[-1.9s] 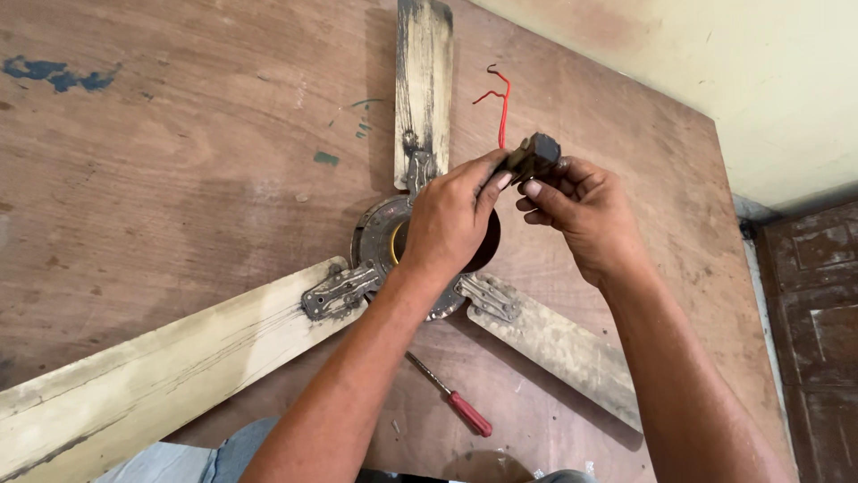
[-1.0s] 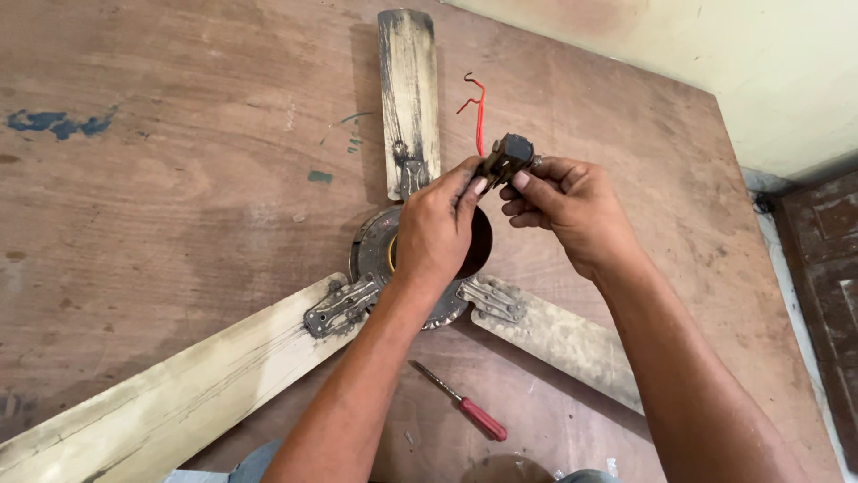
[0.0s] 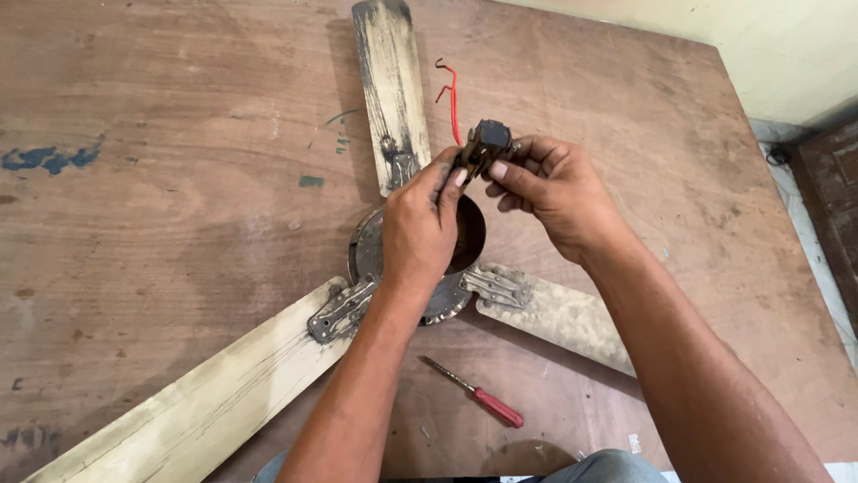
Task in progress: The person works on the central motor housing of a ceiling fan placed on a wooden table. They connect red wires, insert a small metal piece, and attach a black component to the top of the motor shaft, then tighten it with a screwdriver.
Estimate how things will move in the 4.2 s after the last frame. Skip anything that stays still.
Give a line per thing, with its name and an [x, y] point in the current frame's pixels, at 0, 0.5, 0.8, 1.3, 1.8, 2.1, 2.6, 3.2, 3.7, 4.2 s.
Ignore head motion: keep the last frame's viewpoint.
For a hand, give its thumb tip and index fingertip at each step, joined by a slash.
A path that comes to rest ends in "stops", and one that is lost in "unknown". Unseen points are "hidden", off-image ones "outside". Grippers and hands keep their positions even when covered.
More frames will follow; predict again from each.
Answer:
right hand: [497, 166]/[494, 159] [500, 170]/[497, 155] [501, 161]/[491, 162] [505, 158]/[495, 168] [505, 159]/[492, 165] [503, 162]/[497, 162] [505, 153]/[495, 180] [500, 172]/[493, 164] stops

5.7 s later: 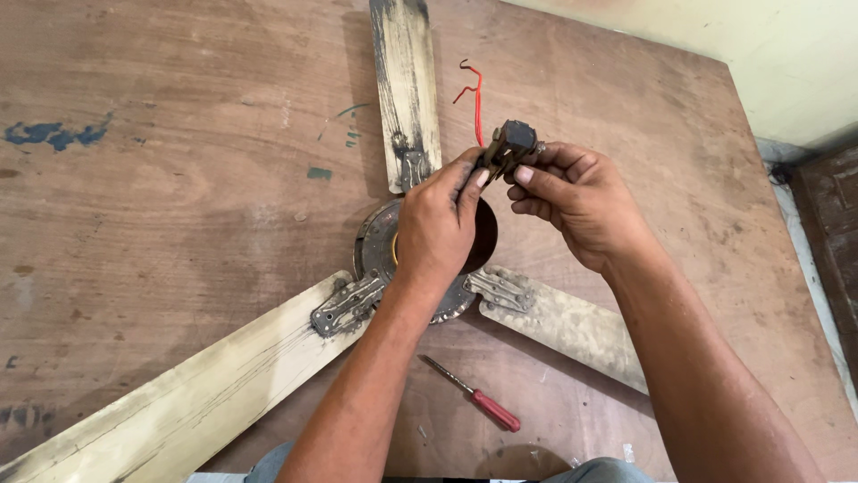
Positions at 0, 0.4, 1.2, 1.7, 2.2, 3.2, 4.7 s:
left hand: [484, 171]/[479, 148] [480, 170]/[476, 146] [478, 171]/[477, 146] [480, 171]/[476, 147] [480, 171]/[477, 149] [482, 173]/[480, 147] [468, 161]/[457, 177]
right hand: [525, 172]/[522, 161] [525, 164]/[515, 165] [532, 172]/[517, 160] [509, 177]/[506, 163] [508, 177]/[504, 164] [510, 182]/[507, 148] [493, 190]/[492, 169]

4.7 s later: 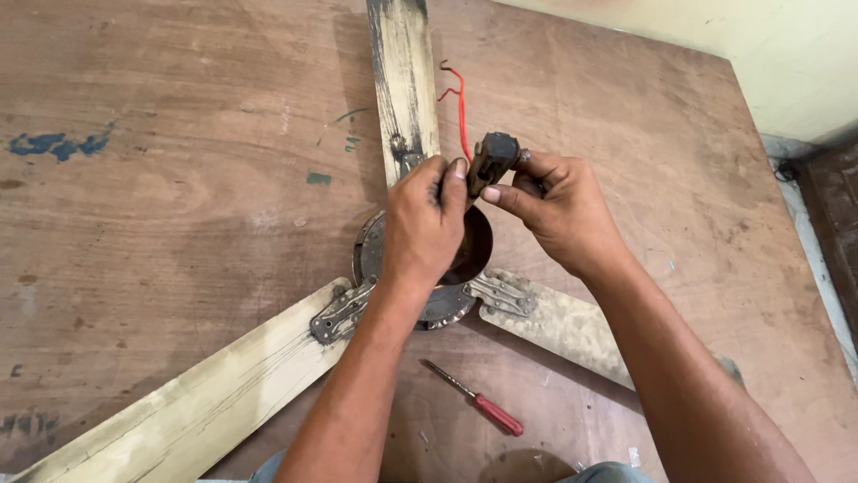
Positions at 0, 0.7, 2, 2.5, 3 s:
black rubber and metal shackle clamp: [497, 152] [496, 148] [522, 151] [500, 287] [433, 392]
small metal bolt: hidden hidden [399, 160] [386, 310] [410, 420]
left hand: [459, 166]/[449, 182] [456, 163]/[450, 170] [379, 161]/[381, 157] [374, 304]/[377, 293] [398, 415]/[397, 404]
right hand: [485, 193]/[483, 173] [484, 188]/[480, 165] [510, 185]/[509, 162] [499, 321]/[493, 311] [447, 402]/[444, 393]

